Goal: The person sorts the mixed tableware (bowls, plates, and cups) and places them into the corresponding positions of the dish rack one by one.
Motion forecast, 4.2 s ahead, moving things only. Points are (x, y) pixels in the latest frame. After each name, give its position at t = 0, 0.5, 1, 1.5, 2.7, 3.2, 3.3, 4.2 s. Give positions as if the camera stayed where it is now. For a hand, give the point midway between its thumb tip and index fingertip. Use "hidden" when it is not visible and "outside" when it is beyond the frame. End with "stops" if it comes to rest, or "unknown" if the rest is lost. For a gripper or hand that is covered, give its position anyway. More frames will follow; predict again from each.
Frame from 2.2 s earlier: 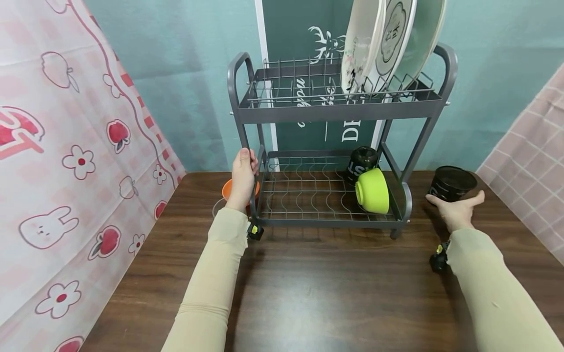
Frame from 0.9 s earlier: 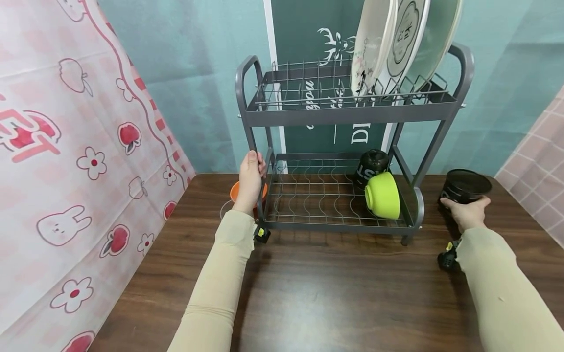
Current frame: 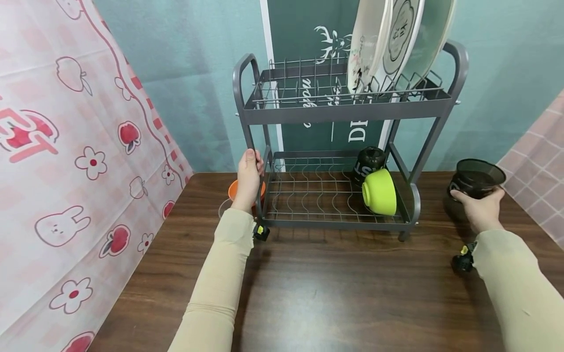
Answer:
black cup with TA lettering: (476, 179) (477, 165) (490, 148) (482, 147) (350, 195) (333, 207) (332, 208) (332, 217)
left hand: (259, 152) (259, 152) (259, 152) (259, 152) (289, 158) (337, 197) (337, 204) (336, 217)
right hand: (486, 185) (483, 172) (490, 158) (489, 161) (374, 200) (352, 216) stops

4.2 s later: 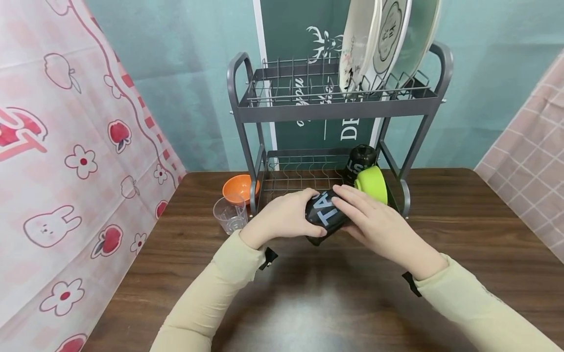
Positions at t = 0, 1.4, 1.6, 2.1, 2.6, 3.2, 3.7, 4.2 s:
black cup with TA lettering: (325, 214) (289, 168) (290, 165) (286, 168) stops
left hand: (329, 214) (294, 168) (293, 166) (289, 169) (291, 170) (286, 168) (285, 167) (293, 157)
right hand: (346, 216) (424, 147) (420, 148) stops

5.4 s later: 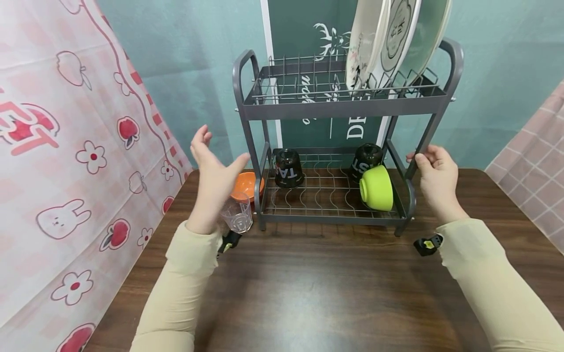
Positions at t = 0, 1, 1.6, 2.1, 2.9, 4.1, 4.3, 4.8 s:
orange bowl: (246, 187) (246, 187) (246, 187) (244, 185) (226, 177) (216, 173) (220, 177) (236, 191)
left hand: (230, 138) (219, 188) (236, 195) (234, 196) (216, 186) (202, 183) (205, 187) (221, 199)

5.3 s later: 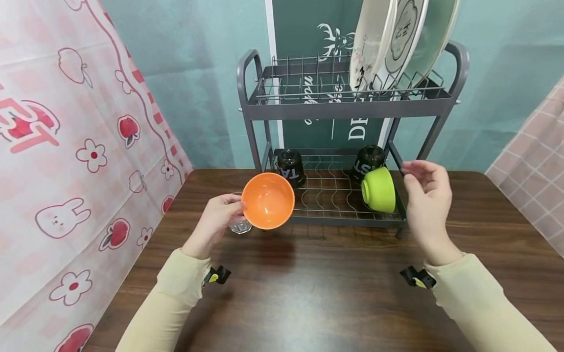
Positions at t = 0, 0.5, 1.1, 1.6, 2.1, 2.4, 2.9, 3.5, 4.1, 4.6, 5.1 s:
orange bowl: (268, 200) (293, 211) (314, 226) (318, 229) (327, 225) (334, 225) (329, 234) (338, 226) (335, 196) (339, 186) (344, 185)
left hand: (251, 203) (276, 208) (297, 218) (302, 217) (310, 217) (315, 220) (328, 236) (337, 225) (336, 194) (343, 182) (351, 179)
right hand: (418, 167) (347, 213) (337, 219) (337, 214) (348, 217) (357, 209) (348, 218) (358, 210) (389, 198) (433, 172) (450, 161)

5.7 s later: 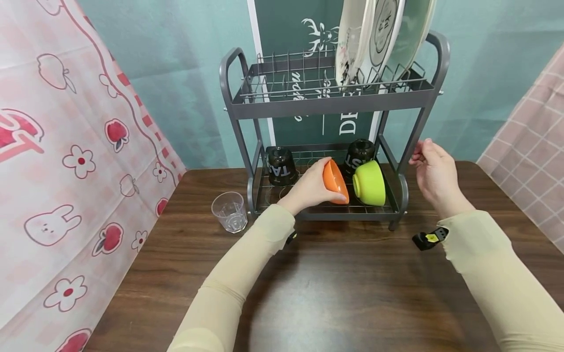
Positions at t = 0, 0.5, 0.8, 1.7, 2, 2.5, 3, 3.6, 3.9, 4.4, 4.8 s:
left hand: (345, 176) (343, 177) (343, 177) (349, 180) (349, 180) (344, 176) (317, 177) (257, 176) (236, 183) (218, 194) (216, 202)
right hand: (431, 141) (420, 143) stops

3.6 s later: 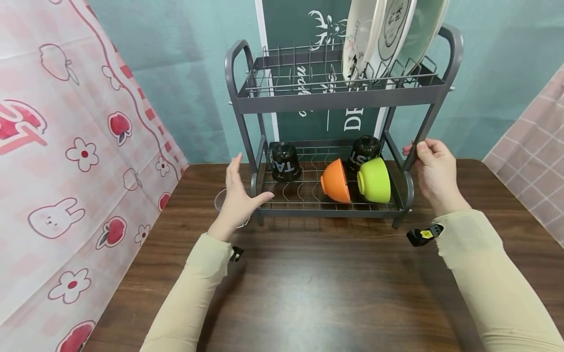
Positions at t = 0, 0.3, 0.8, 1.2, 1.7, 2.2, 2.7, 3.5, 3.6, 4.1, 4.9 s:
clear plastic cup: (223, 203) (223, 203) (223, 203) (223, 203) (233, 207) (235, 206) (236, 206) (221, 196) (222, 195) (220, 189) (282, 192)
left hand: (262, 172) (240, 179) (221, 190) (219, 198) (228, 208) (237, 211) (238, 212) (224, 204) (226, 202) (228, 195) (290, 201)
right hand: (427, 140) (428, 141) (428, 141) (428, 140) (428, 140) (428, 140) (427, 140) (427, 139) (427, 139) (440, 147) (348, 197)

